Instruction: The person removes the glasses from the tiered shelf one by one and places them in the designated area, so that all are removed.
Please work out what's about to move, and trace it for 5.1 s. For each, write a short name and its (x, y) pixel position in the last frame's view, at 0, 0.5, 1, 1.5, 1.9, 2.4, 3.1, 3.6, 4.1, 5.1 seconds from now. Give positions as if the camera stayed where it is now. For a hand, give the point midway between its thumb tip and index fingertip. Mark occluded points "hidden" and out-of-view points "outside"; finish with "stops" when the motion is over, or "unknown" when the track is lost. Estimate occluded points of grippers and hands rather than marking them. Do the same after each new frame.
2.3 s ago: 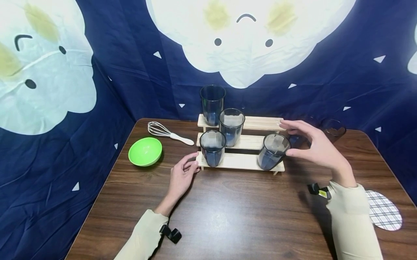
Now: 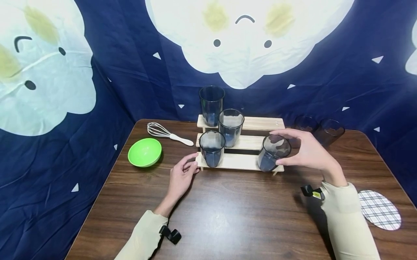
smoky blue drinking glass: (273, 152) (281, 150) (296, 144) (314, 140) (330, 138) (352, 136) (373, 135) (370, 135) (366, 136) (357, 138)
right hand: (268, 149) (279, 146) (295, 139) (316, 134) (333, 132) (355, 125) (381, 124) (376, 125) (369, 128) (360, 131)

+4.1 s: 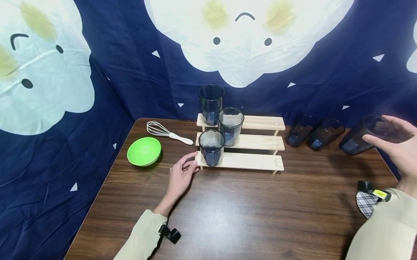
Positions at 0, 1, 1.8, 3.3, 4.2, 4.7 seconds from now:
smoky blue drinking glass: (367, 136) (357, 137) (353, 138) (347, 138) stops
right hand: (371, 128) (361, 130) (356, 132) (376, 117) (355, 103) (335, 106)

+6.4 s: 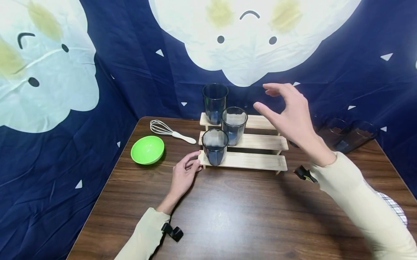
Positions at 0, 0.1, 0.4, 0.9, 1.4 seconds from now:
right hand: (255, 95) (252, 93) (245, 93) (231, 90) (223, 89)

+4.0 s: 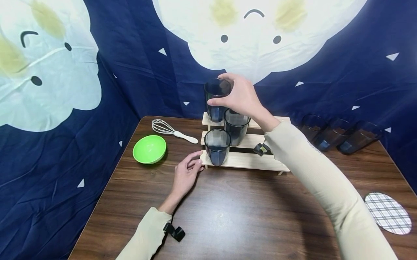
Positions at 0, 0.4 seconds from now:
right hand: (207, 89) (208, 79)

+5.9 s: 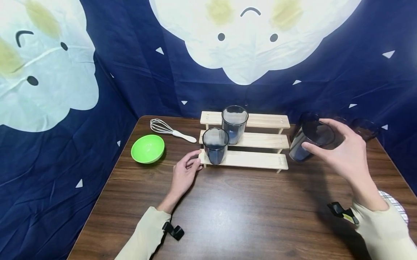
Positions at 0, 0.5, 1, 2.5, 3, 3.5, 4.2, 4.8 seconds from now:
right hand: (308, 132) (308, 139) (309, 142) (309, 143) (310, 143) (314, 139) (313, 134) (306, 129)

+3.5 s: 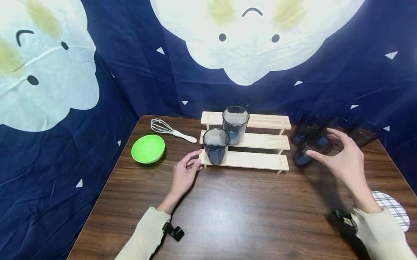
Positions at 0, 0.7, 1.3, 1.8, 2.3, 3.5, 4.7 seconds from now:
right hand: (315, 140) (314, 135) (307, 130) (296, 129) (280, 128) (251, 120) (230, 116)

